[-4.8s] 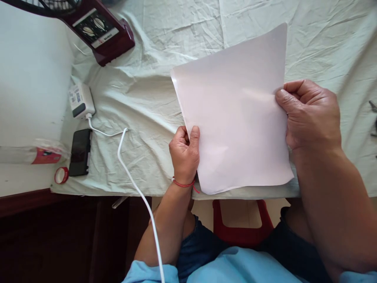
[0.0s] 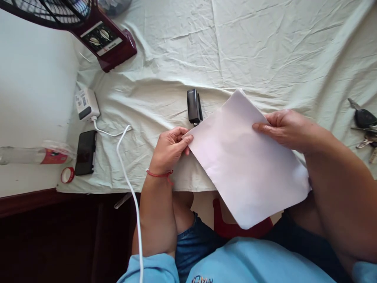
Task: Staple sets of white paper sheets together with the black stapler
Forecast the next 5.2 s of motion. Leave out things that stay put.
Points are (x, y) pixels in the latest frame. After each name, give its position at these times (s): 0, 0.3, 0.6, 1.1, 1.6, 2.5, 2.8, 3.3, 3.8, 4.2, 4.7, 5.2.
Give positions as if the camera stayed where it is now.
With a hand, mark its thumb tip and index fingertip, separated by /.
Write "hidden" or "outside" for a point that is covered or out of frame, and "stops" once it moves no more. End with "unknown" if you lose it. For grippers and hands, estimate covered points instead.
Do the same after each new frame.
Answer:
stack of white paper sheets: (247, 160) (247, 170) (247, 171) (249, 168) (245, 156) (246, 127) (233, 120) stops
left hand: (195, 137)/(193, 138) (196, 136)/(196, 138) (189, 128)/(185, 123) (185, 127)/(183, 107) (188, 133)/(200, 115) (209, 129)/(205, 139) (200, 122)/(187, 138) (194, 121)/(189, 131) (197, 125)/(177, 121) (191, 126)/(183, 125) (197, 131)/(188, 128) (195, 127)/(189, 129)

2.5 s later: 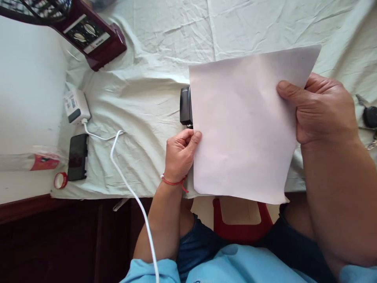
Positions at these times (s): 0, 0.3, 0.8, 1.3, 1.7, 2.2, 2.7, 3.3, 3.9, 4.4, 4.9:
stack of white paper sheets: (244, 128) (230, 121) (229, 120) (230, 120) (227, 119) (229, 120) (230, 118) (231, 118) (229, 123) (228, 119) (229, 118)
left hand: (204, 131)/(201, 142) (195, 124)/(181, 141) (188, 123)/(183, 134) (191, 127)/(170, 123) (185, 128)/(176, 127) (192, 133)/(182, 130) (189, 130)/(183, 132) (188, 129)/(190, 137) (198, 133)/(188, 142) (189, 129)/(186, 135) (191, 130)/(182, 128)
right hand: (275, 87)/(275, 78) (254, 106)/(251, 92) (258, 107)/(253, 95) (265, 107)/(257, 90) (267, 101)/(264, 94) (267, 100)/(263, 90) (271, 94)/(268, 88) (270, 92)/(271, 89) (260, 95)/(261, 90) (267, 97)/(272, 94) (265, 95)/(270, 94)

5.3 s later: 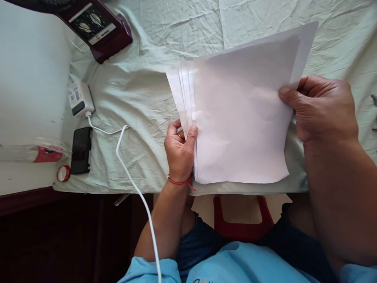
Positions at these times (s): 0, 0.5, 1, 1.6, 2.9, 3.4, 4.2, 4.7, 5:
stack of white paper sheets: (239, 115) (239, 117) (241, 118) (237, 122) (232, 116) stops
left hand: (198, 125)/(187, 121) (200, 126)/(199, 128) (198, 127)/(198, 125) (199, 126)/(198, 125) (184, 125)/(178, 127) (179, 127)/(182, 127) (189, 127)/(179, 133) (187, 126)/(189, 135) (183, 125)/(184, 128)
right hand: (277, 94)/(278, 92) (288, 85)/(288, 86) (288, 86)/(292, 85) (281, 89)/(286, 90) (260, 106)/(260, 100) (262, 105)/(261, 97) (265, 103)/(263, 98) (266, 102)/(264, 96) (267, 101)/(266, 96)

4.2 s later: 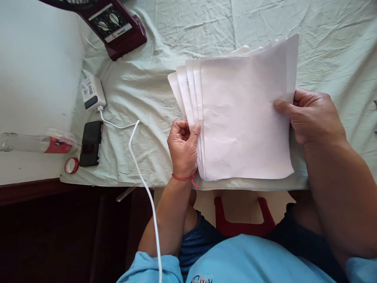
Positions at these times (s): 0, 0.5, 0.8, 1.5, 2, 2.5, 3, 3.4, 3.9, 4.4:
stack of white paper sheets: (240, 114) (242, 115) (242, 114) (244, 114) (242, 113) (241, 113) (238, 118) (237, 120) (238, 121) (240, 120)
left hand: (203, 122)/(192, 129) (201, 121)/(201, 131) (198, 120)/(197, 124) (201, 121)/(204, 123) (209, 124)/(206, 124) (206, 124)/(205, 124) (207, 124)/(205, 125) (206, 125)/(205, 122) (206, 125)/(206, 123) (212, 125)/(209, 124)
right hand: (274, 104)/(273, 99) (275, 103)/(274, 97) (276, 102)/(276, 97) (280, 100)/(281, 97) (277, 101)/(278, 96) (285, 96)/(289, 95) (283, 98)/(288, 97) stops

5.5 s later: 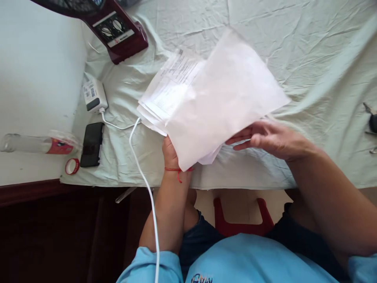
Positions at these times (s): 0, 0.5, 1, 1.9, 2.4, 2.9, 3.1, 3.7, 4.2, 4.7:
stack of white paper sheets: (212, 98) (216, 101) (234, 90) (256, 101) (269, 143) (259, 107) (249, 132) (254, 171) (261, 166) (262, 169)
right hand: (245, 139)/(228, 131) (238, 127)/(235, 117) (257, 117)/(260, 105) (290, 120)/(302, 98) (306, 112)/(293, 107) (309, 94)/(308, 88) (304, 95)/(309, 81) (260, 152)/(263, 157) (261, 138)/(262, 141) (261, 131)/(259, 133)

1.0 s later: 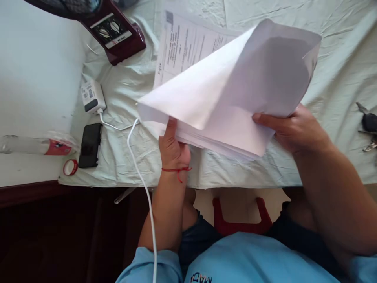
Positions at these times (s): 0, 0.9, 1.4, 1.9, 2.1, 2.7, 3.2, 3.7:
stack of white paper sheets: (230, 90) (251, 101) (264, 142) (254, 107) (245, 132) (251, 170) (257, 165) (259, 168)
left hand: (176, 115)/(177, 112) (200, 132)/(193, 120) unknown
right hand: (253, 117)/(256, 105) (285, 119)/(297, 98) (299, 112)/(287, 106) (302, 94)/(302, 88) (298, 95)/(303, 82) (255, 151)/(259, 156) (257, 137)/(258, 140) (257, 130)/(255, 133)

